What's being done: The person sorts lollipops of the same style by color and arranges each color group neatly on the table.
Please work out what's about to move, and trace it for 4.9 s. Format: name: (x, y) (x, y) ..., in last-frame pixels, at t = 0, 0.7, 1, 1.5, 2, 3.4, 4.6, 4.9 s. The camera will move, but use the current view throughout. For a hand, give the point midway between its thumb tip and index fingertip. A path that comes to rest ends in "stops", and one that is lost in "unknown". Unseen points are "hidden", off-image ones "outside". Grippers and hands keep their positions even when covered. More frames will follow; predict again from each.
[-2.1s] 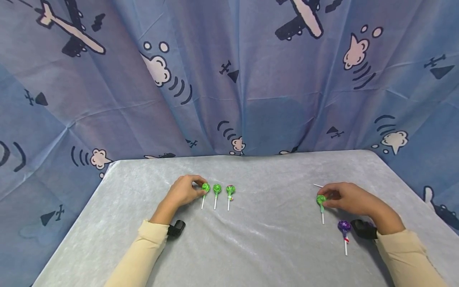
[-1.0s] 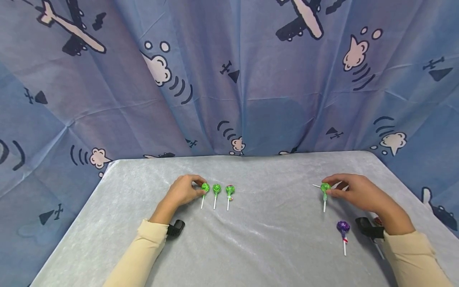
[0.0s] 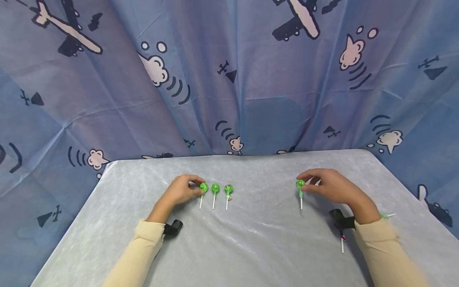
green lollipop: (301, 189) (261, 177) (252, 183) (246, 190) (243, 193) stops
right hand: (306, 184) (267, 174) (259, 178) (252, 185) (249, 187) (248, 189) (246, 188) (245, 189)

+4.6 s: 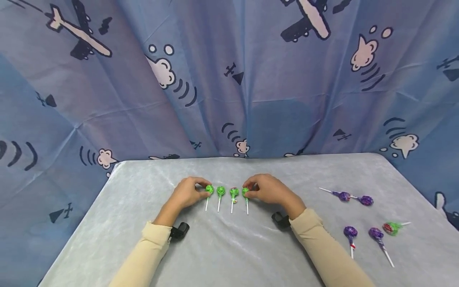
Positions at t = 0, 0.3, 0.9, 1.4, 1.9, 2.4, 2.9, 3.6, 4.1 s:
green lollipop: (394, 227) (394, 227) (394, 227) (394, 227) (394, 227) (394, 227) (392, 228) (385, 221) (382, 221)
right hand: (252, 192) (251, 192) (252, 192) (279, 185) (338, 191) (382, 216) (392, 227) (387, 222) (380, 215)

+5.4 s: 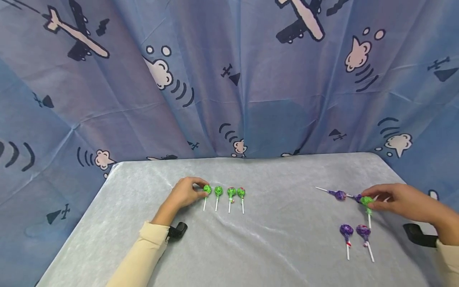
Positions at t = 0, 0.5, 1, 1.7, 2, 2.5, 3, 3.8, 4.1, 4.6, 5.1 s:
green lollipop: (368, 206) (346, 195) (316, 192) (277, 181) (270, 178) (260, 181) (258, 187) (257, 193) (254, 197) stops
right hand: (369, 201) (348, 190) (321, 187) (283, 176) (276, 173) (266, 177) (265, 182) (262, 188) (260, 191) stops

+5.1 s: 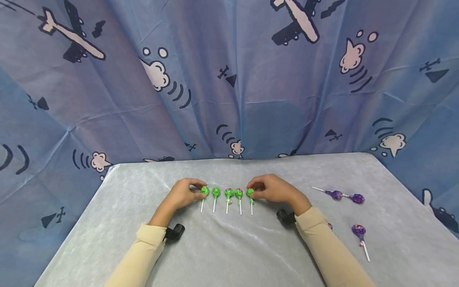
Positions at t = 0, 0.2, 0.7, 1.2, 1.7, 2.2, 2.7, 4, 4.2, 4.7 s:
purple lollipop: (355, 198) (355, 198) (355, 198) (355, 198) (355, 198) (354, 197) hidden (309, 199) stops
right hand: (256, 193) (257, 192) (281, 178) (320, 179) (357, 188) (359, 195) unknown

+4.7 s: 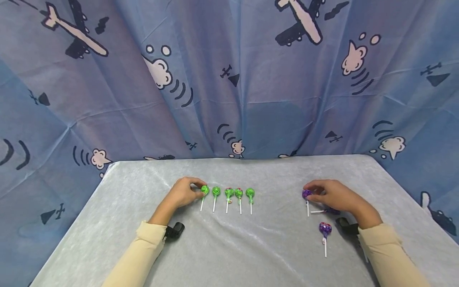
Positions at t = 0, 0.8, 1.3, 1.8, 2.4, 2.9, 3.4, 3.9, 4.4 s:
purple lollipop: (307, 199) (307, 198) (306, 193) (289, 192) (258, 196) (233, 199) (207, 203) (201, 211) (200, 217)
right hand: (312, 195) (312, 193) (312, 188) (295, 188) (264, 192) (239, 196) (214, 199) (208, 208) (207, 213)

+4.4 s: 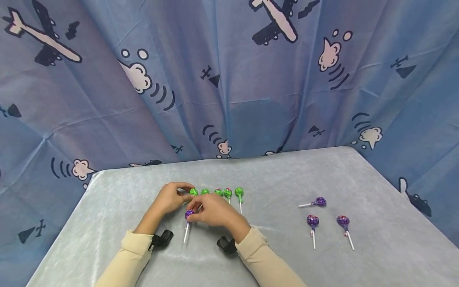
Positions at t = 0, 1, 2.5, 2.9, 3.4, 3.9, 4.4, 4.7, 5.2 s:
purple lollipop: (316, 203) (316, 203) (316, 203) (316, 203) (315, 203) (313, 199) (304, 194) stops
right hand: (196, 215) (197, 215) (309, 183) (324, 192) (325, 203) (320, 197) (311, 192) (309, 190) (308, 189)

